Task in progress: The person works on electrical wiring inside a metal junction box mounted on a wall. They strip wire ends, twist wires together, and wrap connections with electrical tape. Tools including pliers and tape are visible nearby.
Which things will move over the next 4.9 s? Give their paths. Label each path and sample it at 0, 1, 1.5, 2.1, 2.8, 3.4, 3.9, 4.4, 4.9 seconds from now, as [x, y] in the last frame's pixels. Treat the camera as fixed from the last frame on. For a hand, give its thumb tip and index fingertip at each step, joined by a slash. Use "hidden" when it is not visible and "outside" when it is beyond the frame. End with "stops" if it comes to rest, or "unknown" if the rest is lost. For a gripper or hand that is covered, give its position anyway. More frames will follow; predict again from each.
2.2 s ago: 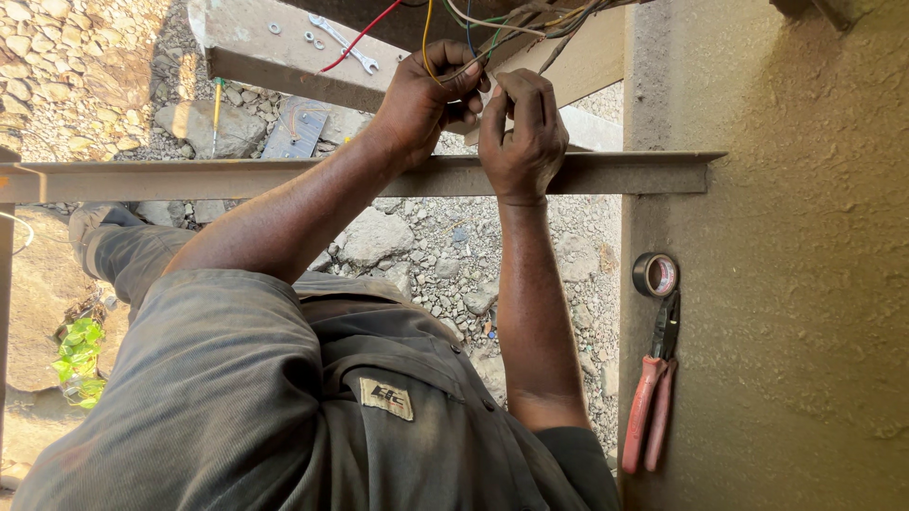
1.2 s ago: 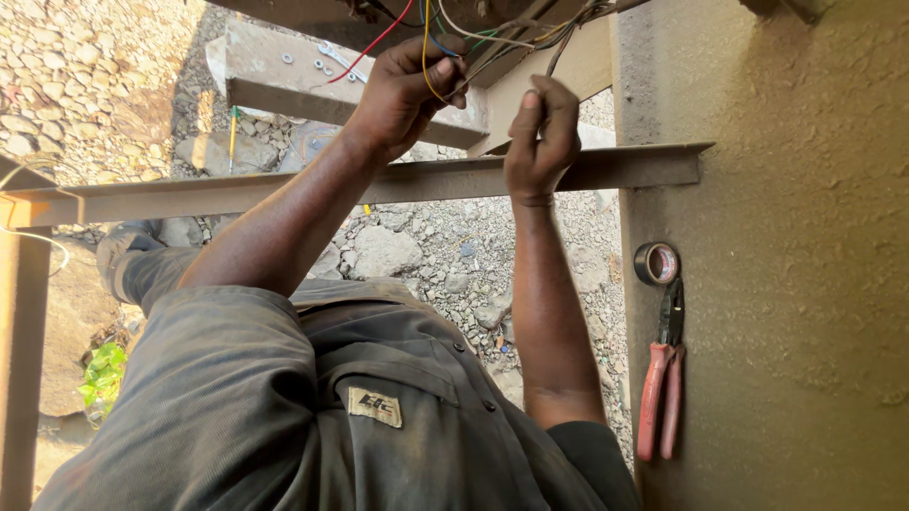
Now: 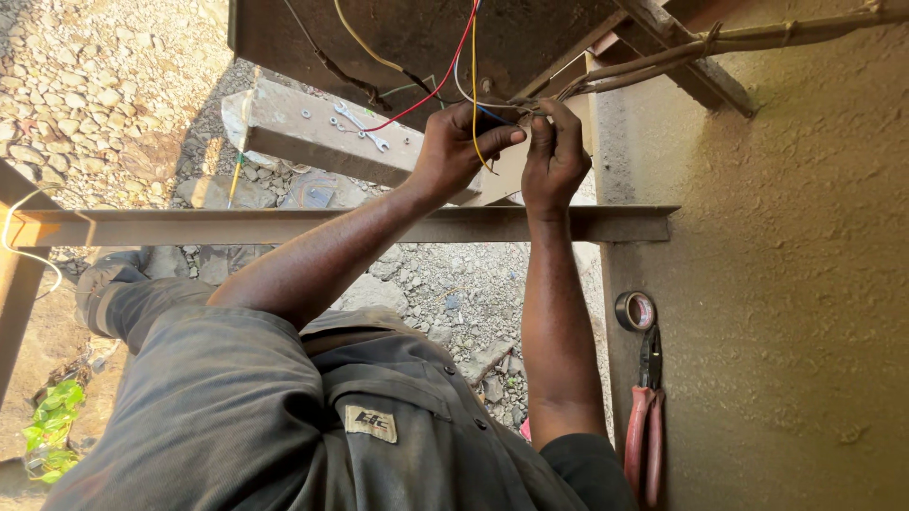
red wire: [438, 88] [438, 88] [438, 88] [438, 88] [438, 88] [438, 88] [438, 88] [438, 88] [405, 93]
thin dark wire: hidden hidden hidden hidden hidden hidden hidden [554, 106] [537, 128]
left hand: [517, 134]/[512, 124] [519, 132]/[517, 121] [519, 130]/[516, 120] [519, 127]/[515, 120] [518, 127]/[515, 118] [519, 124]/[514, 114] [518, 124]/[514, 113] [486, 121]/[484, 113] [397, 114]/[388, 88]
right hand: [540, 118]/[547, 103] [541, 120]/[546, 105] [541, 123]/[547, 108] [541, 121]/[547, 107] [541, 121]/[548, 107] [542, 119]/[549, 104] [542, 117]/[548, 104] [545, 116]/[565, 97] [534, 152]/[536, 146]

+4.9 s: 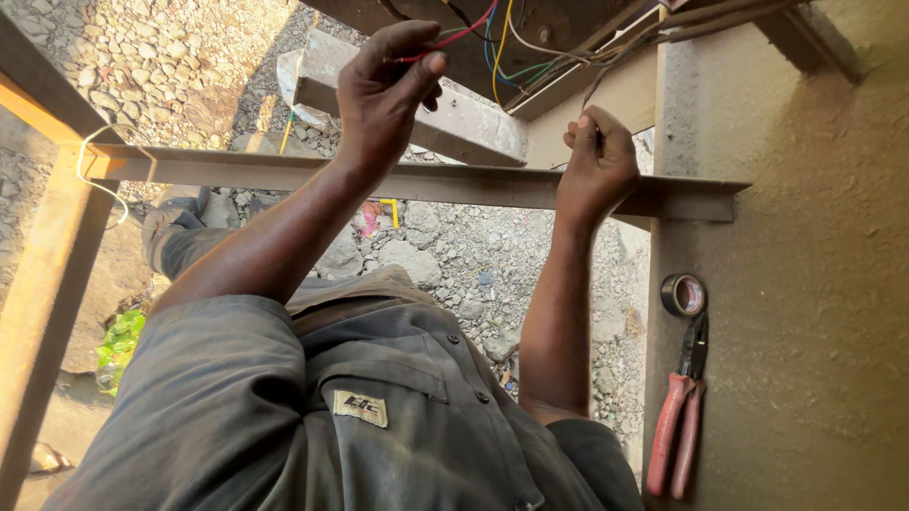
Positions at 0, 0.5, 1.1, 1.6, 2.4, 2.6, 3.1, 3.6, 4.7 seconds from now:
red wire: [452, 38] [560, 92] hidden hidden hidden hidden hidden [549, 116] [559, 113]
thin dark wire: [592, 88] [571, 97] [547, 93] [547, 93] [565, 99] [573, 96] [577, 93] [578, 96] [587, 96]
left hand: [442, 62]/[434, 33] [537, 99]/[544, 91] [513, 98]/[509, 92] [524, 105]/[529, 100] [544, 108]/[550, 113] [537, 101]/[550, 108] [546, 99]/[554, 112] [548, 96]/[557, 109] [554, 91]/[571, 104]
right hand: [586, 115]/[589, 108] [560, 128]/[549, 122] [524, 126]/[528, 113] [528, 130]/[523, 116] [546, 127]/[546, 118] [556, 129]/[533, 129] [559, 135]/[533, 133] [551, 133]/[537, 129] [569, 138]/[546, 131]

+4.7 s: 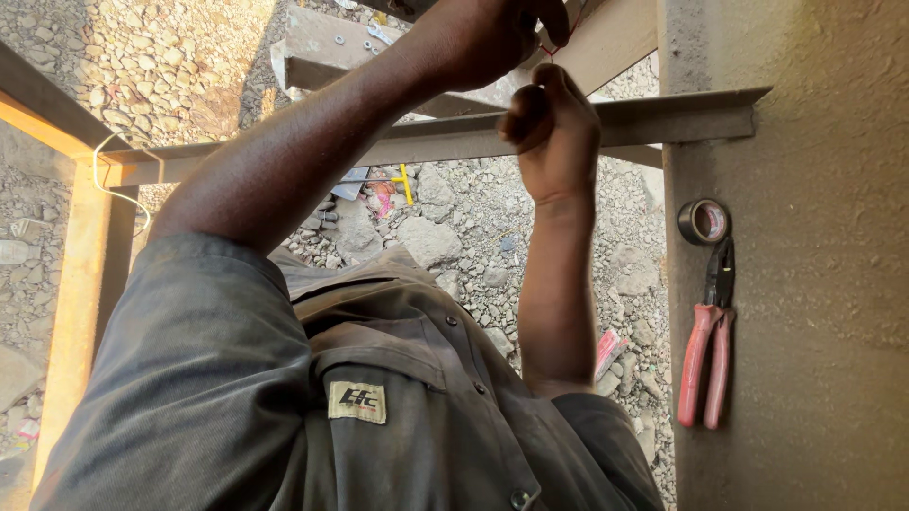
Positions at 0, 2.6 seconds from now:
left hand: [539, 26]/[559, 37] [681, 227]/[700, 210]
right hand: [561, 74]/[536, 71] [527, 193]/[537, 173]

